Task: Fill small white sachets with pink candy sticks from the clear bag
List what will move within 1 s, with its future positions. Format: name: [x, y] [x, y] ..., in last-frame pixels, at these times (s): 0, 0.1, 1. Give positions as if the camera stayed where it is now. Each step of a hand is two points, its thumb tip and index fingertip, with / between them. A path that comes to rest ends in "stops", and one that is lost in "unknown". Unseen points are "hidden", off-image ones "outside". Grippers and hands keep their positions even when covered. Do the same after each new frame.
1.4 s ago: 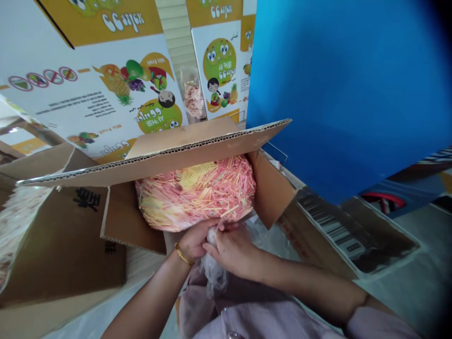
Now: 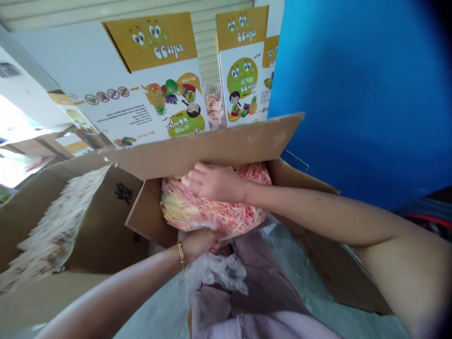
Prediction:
clear bag of pink and yellow candy sticks: [214, 203] [214, 204] [213, 190]
open brown cardboard box: [212, 174] [210, 170] [213, 162]
right hand: [195, 182]/[184, 181] [185, 179]/[163, 181] [178, 142]/[180, 135]

